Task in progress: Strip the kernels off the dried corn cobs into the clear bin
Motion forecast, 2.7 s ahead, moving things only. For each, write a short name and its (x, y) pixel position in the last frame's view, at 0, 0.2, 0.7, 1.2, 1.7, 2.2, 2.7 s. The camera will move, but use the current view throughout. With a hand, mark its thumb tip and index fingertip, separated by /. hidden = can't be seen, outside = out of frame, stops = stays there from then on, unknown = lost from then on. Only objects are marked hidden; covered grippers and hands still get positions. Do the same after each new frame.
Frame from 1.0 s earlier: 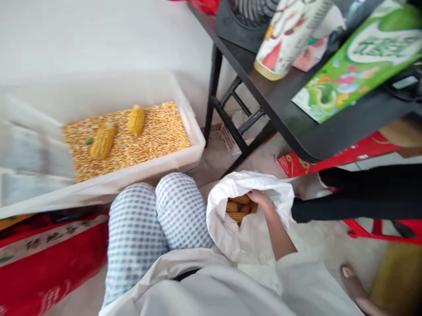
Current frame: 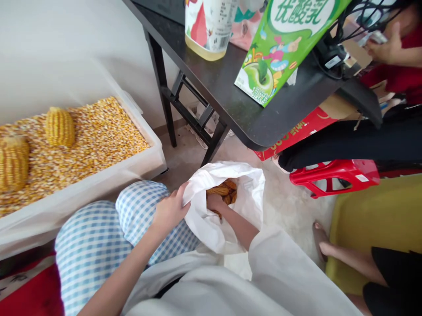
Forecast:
large dried corn cob: hidden (217, 202) (248, 202) (229, 187) (214, 185) (216, 173) (209, 177)
left hand: (189, 201)/(189, 183) (190, 200)/(189, 183) (205, 198)/(206, 186) (219, 200)/(222, 199) (172, 167)/(178, 186) (203, 188)/(204, 190) (199, 186)/(200, 201)

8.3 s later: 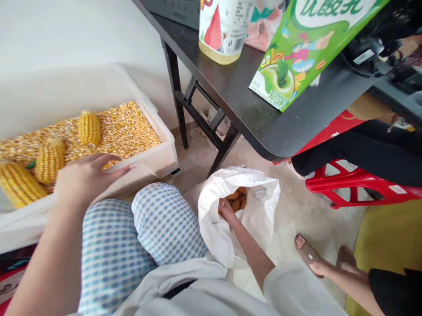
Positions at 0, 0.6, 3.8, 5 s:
dried yellow corn cob: hidden (245, 213) (110, 159) (110, 159)
small green-handled screwdriver: (31, 164) (31, 164) (31, 164) (22, 176)
left hand: (130, 168)/(117, 160) (127, 175)/(119, 164) (165, 246)/(180, 233) unknown
right hand: (216, 202)/(217, 201) (278, 189)/(274, 190) (231, 185)/(236, 190) outside

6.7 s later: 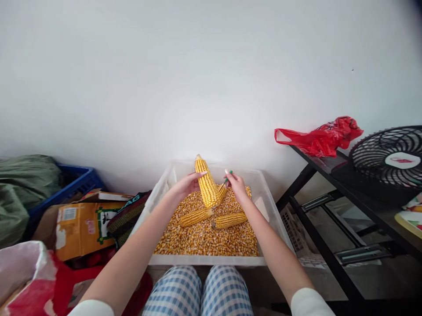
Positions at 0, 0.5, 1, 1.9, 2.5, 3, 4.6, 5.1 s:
large dried corn cob: (206, 183) (202, 182) (196, 188) (203, 185) (205, 184) (198, 188) (191, 198) (195, 197)
small green-handled screwdriver: (228, 176) (233, 170) (212, 192) (225, 184) (227, 187) (223, 188) (211, 195) (217, 193)
left hand: (205, 174)/(207, 174) (204, 171)/(211, 177) (193, 167)/(196, 168) (160, 161)/(163, 172) (188, 172)/(183, 185) unknown
right hand: (228, 172)/(224, 177) (238, 166)/(233, 169) (200, 200)/(206, 191) (209, 198)/(220, 187) (210, 198)/(222, 188) (210, 201)/(215, 191) (207, 207)/(206, 198) (210, 205)/(210, 195)

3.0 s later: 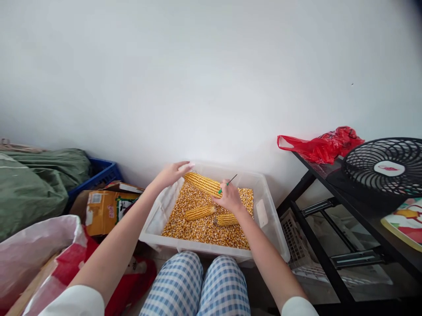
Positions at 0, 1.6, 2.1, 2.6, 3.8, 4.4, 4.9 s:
large dried corn cob: (204, 183) (196, 192) (200, 192) (209, 175) (203, 169) stops
small green-handled screwdriver: (226, 185) (214, 191) (220, 189) (232, 184) (226, 181) stops
right hand: (213, 196)/(218, 188) (211, 202)/(210, 194) (213, 200)/(214, 191) (212, 192)/(226, 185) (226, 178)/(221, 181) stops

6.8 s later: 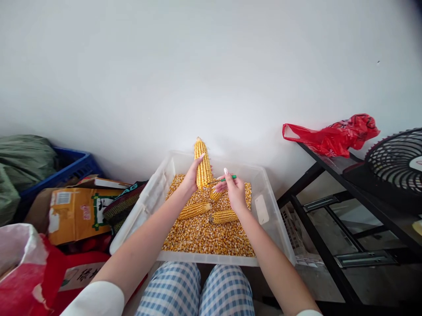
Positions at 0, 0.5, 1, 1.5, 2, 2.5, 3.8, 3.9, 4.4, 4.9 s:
small green-handled screwdriver: (227, 177) (227, 179) (227, 180) (226, 180) (222, 182) (218, 183) (226, 180) (227, 180) (220, 184) (228, 180)
left hand: (202, 157)/(209, 162) (203, 155)/(208, 161) (210, 159)/(211, 163) (208, 159)/(209, 163) (207, 159)/(207, 162) (213, 163)/(211, 164) (201, 157)/(207, 163) (202, 158)/(208, 164) (213, 163)/(215, 165) (204, 158)/(209, 164)
right hand: (229, 173)/(221, 179) (230, 173)/(222, 180) (230, 174)/(222, 181) (227, 175)/(219, 184) (222, 178)/(216, 184) (218, 179)/(213, 189) (229, 175)/(220, 182) (230, 175)/(221, 182) (220, 177)/(217, 187) (230, 174)/(223, 182)

